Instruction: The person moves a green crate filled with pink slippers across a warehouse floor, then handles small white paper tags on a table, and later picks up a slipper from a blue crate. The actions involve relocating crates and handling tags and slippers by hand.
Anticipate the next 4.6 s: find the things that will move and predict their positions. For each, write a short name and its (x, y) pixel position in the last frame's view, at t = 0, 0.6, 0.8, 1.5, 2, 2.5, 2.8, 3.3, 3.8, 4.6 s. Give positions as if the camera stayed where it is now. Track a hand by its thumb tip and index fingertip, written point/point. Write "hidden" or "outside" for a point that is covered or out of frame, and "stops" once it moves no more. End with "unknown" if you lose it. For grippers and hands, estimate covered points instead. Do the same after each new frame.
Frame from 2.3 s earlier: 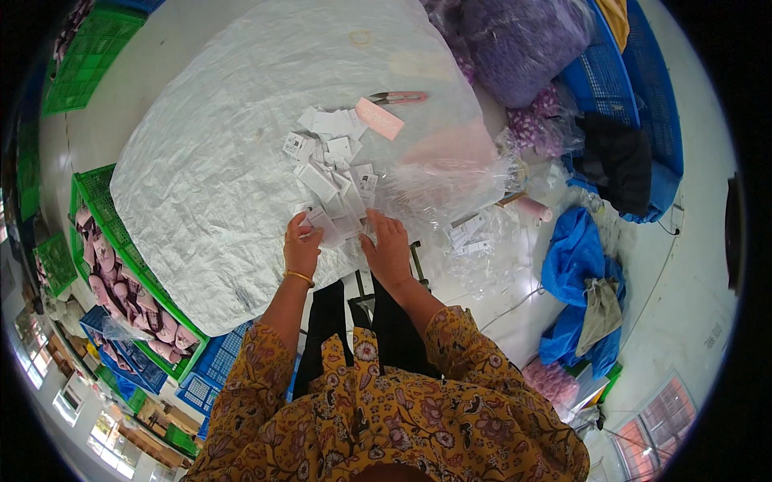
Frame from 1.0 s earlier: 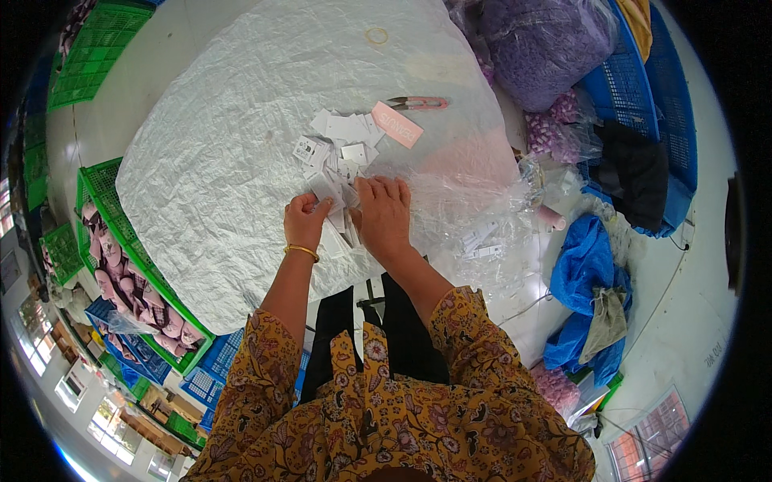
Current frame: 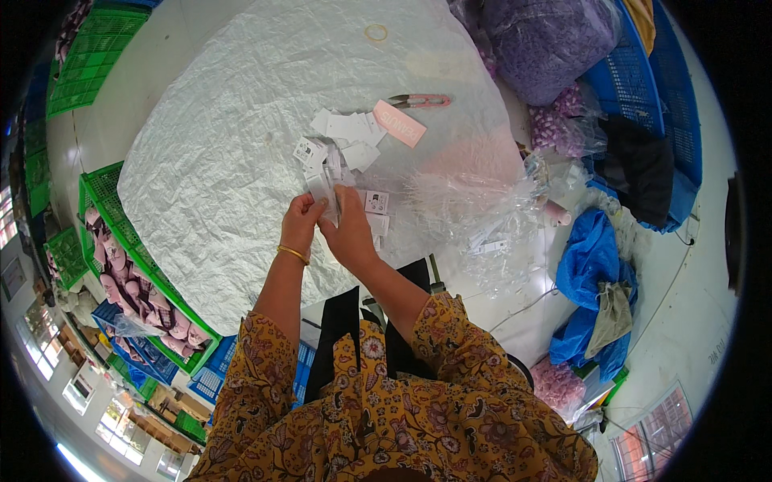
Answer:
right hand: (325, 218)/(340, 189) (316, 225)/(330, 198) (321, 217)/(337, 192) (331, 210)/(342, 188) (331, 216)/(340, 193) (345, 203)/(357, 178) (332, 210)/(348, 186) (322, 208)/(337, 187) (335, 206)/(344, 184) (356, 195)/(374, 163)

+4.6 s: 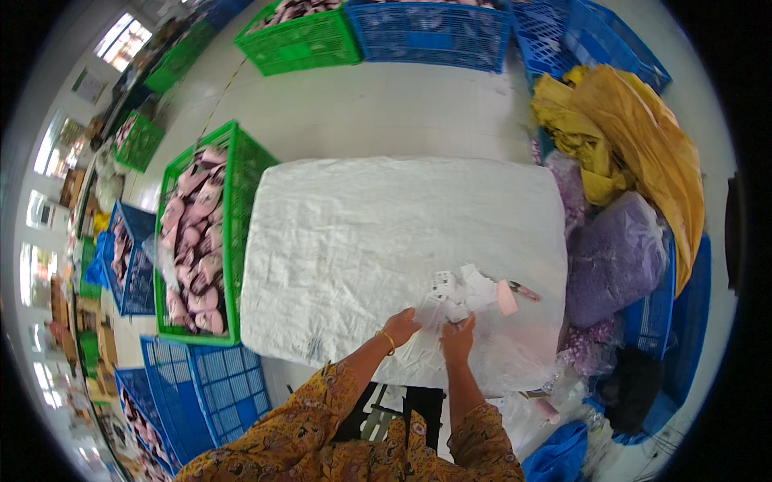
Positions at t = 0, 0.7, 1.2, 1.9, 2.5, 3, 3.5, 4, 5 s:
bunch of small white paper tags: (437, 313) (418, 337) (418, 337) (418, 337) (418, 337) (418, 337) (418, 337) (418, 337) hidden
green crate of pink slippers: (203, 239) (203, 239) (203, 239) (203, 239) (203, 239) (203, 239) (198, 255) (203, 248) (206, 245)
left hand: (419, 324)/(416, 316) (279, 388)/(278, 385) (275, 391)/(277, 391) (300, 441)/(302, 436) (234, 386)/(238, 387) (215, 367)/(218, 368) (211, 348)/(215, 352) (205, 348)/(216, 353) (210, 344)/(211, 344)
right hand: (445, 326)/(467, 313) (416, 384)/(423, 377) (399, 365)/(406, 356) (354, 331)/(359, 322) (331, 347)/(337, 345) (269, 340)/(278, 334) (247, 358)/(258, 362) (249, 364)/(251, 368) (222, 347)/(225, 350)

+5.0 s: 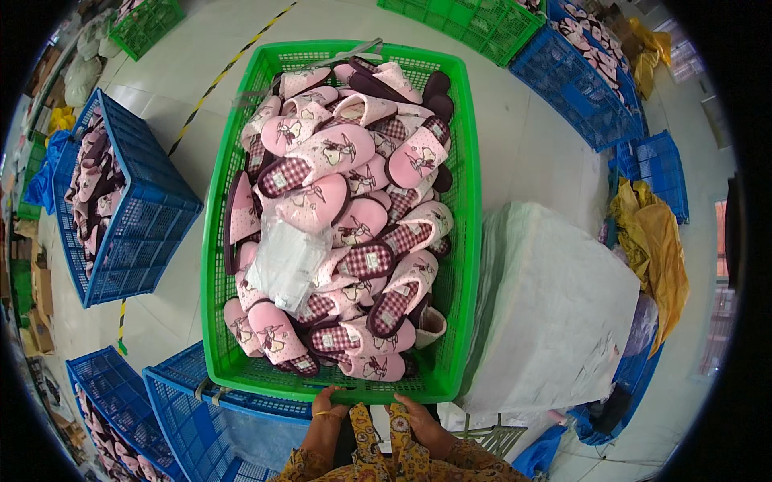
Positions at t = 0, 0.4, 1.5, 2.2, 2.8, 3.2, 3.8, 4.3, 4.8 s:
blue crate of pink slippers: (118, 199) (118, 199) (118, 199) (118, 199) (114, 304) (120, 305) (121, 311) (130, 318) (134, 332)
left hand: (331, 386)/(332, 385) (329, 372)/(329, 371) (279, 427)/(279, 423) (227, 448)/(218, 441) (143, 374)/(128, 363) (146, 366)/(140, 360) (156, 382)/(150, 378) (156, 393)/(151, 388) (154, 406)/(150, 402)
right hand: (402, 400)/(393, 400) (393, 387)/(391, 384) outside (397, 479)/(398, 476) (300, 466)/(302, 461) (285, 454)/(291, 450) (257, 445)/(263, 440) (149, 365)/(155, 352) (152, 381)/(158, 373)

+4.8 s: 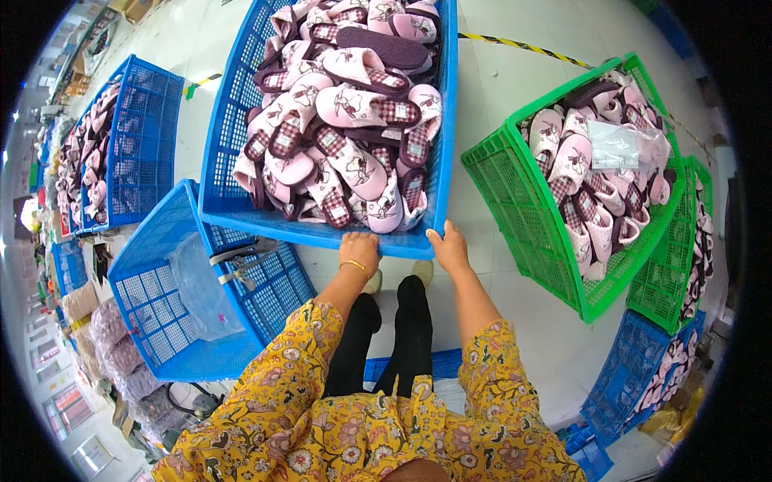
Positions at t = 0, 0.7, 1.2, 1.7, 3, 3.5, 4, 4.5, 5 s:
blue crate of pink slippers: (338, 124) (350, 93) (354, 107) (381, 92) (371, 91) (324, 79) (310, 95) stops
left hand: (378, 257)/(372, 248) (354, 267)/(358, 255) (360, 269)/(365, 247) (339, 262)/(347, 246) (344, 265)/(354, 249) (347, 265)/(351, 252) (337, 292)/(332, 278) (315, 328)/(312, 321) (318, 313)/(314, 306)
right hand: (429, 234)/(440, 228) (414, 262)/(428, 255) (420, 220)/(436, 226) (402, 223)/(418, 226) (426, 183)/(439, 186) (426, 201)/(442, 195) (453, 206)/(462, 207) (419, 181)/(425, 172) (420, 172)/(425, 165)

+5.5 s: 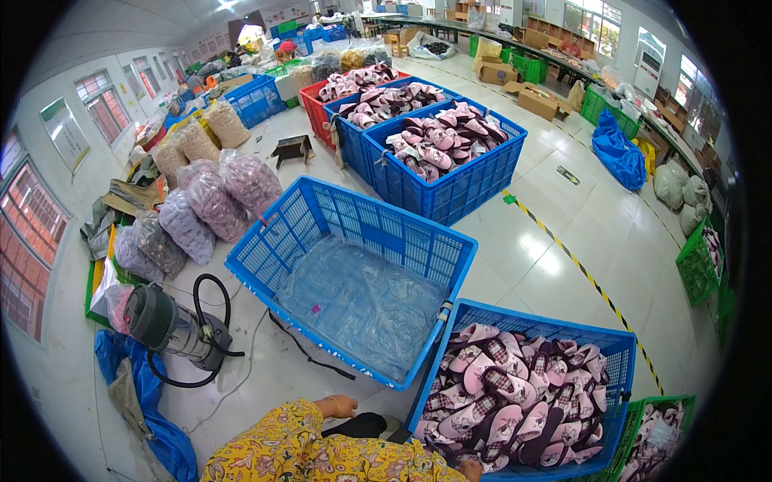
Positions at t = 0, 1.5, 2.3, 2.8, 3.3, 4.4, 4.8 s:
right hand: (462, 457)/(464, 457) (459, 463)/(459, 467) (463, 463)/(460, 464) (460, 462)/(457, 464) (460, 461)/(459, 463) (457, 465)/(457, 467) (466, 476)/(466, 477)

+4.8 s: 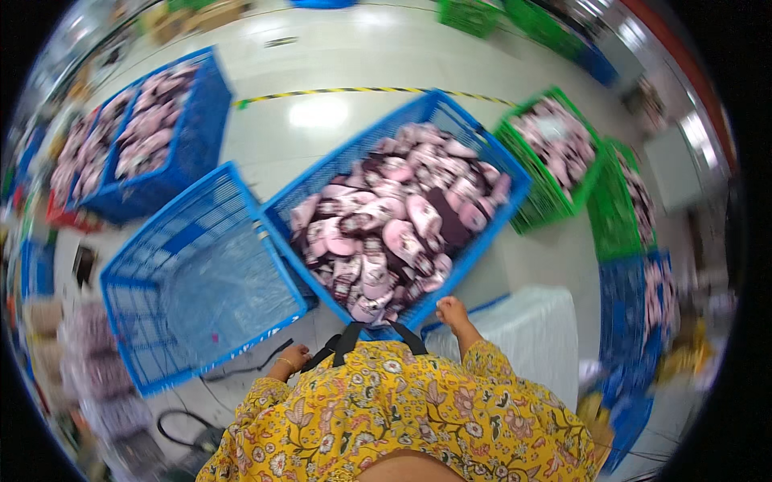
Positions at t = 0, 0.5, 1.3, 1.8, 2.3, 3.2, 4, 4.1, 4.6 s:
left hand: (310, 356)/(305, 351) (296, 315)/(293, 307) (380, 309)/(378, 310) (430, 322)/(430, 319) (467, 376)/(467, 374) (438, 452)/(438, 450) (405, 458)/(410, 454) (401, 458)/(407, 453) (394, 456)/(396, 452)
right hand: (436, 303)/(437, 304) (426, 406)/(426, 409) (401, 438)/(396, 441) (365, 442)/(357, 442) (354, 425)/(350, 424) (378, 464)/(374, 459) (381, 456)/(373, 457) (380, 454)/(372, 455) (386, 454)/(382, 454)

